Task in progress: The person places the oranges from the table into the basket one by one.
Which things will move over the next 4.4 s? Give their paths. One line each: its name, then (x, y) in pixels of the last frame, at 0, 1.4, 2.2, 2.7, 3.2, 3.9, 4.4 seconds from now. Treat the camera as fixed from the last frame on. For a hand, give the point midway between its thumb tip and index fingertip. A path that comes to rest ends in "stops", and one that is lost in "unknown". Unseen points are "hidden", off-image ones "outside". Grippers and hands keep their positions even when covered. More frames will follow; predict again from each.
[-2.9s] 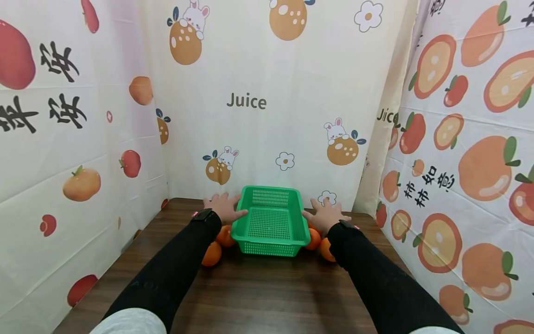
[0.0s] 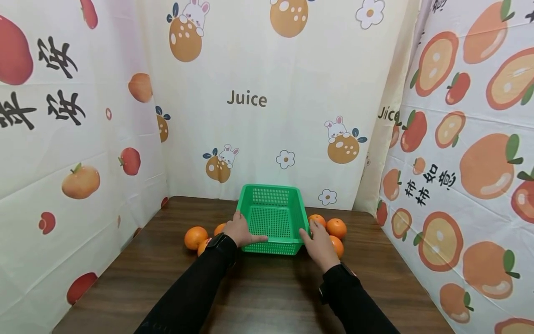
orange: (333, 248) (333, 248) (328, 249) (329, 251) (330, 252) (326, 257) (326, 261)
right hand: (306, 226) (324, 247) (321, 249) (326, 252) (327, 254) (318, 259) (319, 260)

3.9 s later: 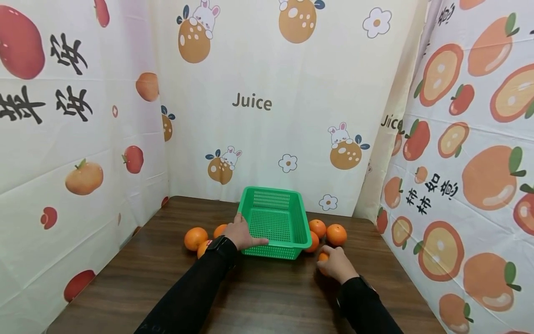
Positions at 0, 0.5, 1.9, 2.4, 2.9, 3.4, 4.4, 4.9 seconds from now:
orange: (327, 262) (327, 266) (328, 260) (329, 254) (329, 253) (328, 248) (318, 240) (310, 238)
right hand: (319, 263) (319, 265) (320, 259) (322, 251) (322, 250) (320, 245) (311, 236) (303, 234)

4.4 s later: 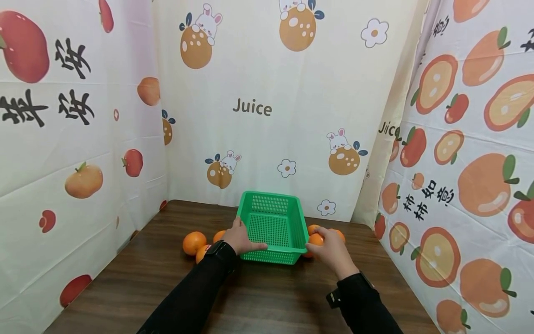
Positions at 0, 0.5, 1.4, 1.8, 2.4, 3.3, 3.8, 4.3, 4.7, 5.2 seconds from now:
orange: (317, 244) (310, 242) (306, 240) (305, 239) (303, 233) (300, 231) (297, 230) (293, 231) (289, 233) (287, 235)
right hand: (310, 241) (302, 238) (298, 234) (296, 234) (295, 228) (292, 226) (288, 226) (284, 228) (280, 231) (278, 236)

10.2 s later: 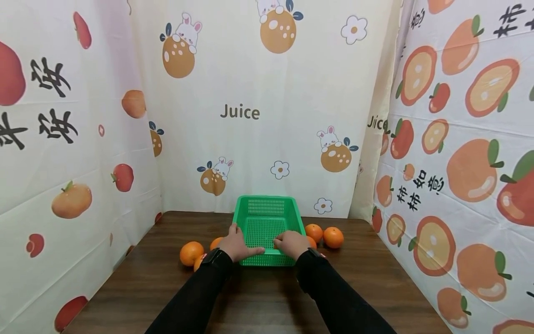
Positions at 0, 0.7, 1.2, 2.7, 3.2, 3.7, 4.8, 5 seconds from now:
right hand: (275, 248) (275, 242) (277, 238) (305, 240) (317, 238) (324, 240) (326, 235) (326, 236)

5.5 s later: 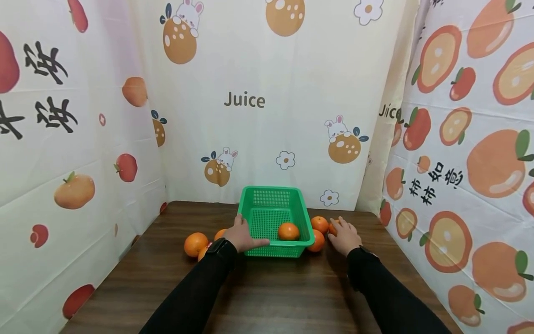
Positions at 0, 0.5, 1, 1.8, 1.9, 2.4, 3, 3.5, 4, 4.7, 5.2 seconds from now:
orange: (337, 229) (338, 230) (345, 233) (342, 243) (341, 244) (340, 248) (338, 253) (336, 257) (332, 261) (327, 264) (327, 264)
right hand: (331, 228) (334, 228) (341, 231) (335, 245) (334, 245) (333, 251) (331, 256) (330, 259) (326, 264) (320, 268) (321, 267)

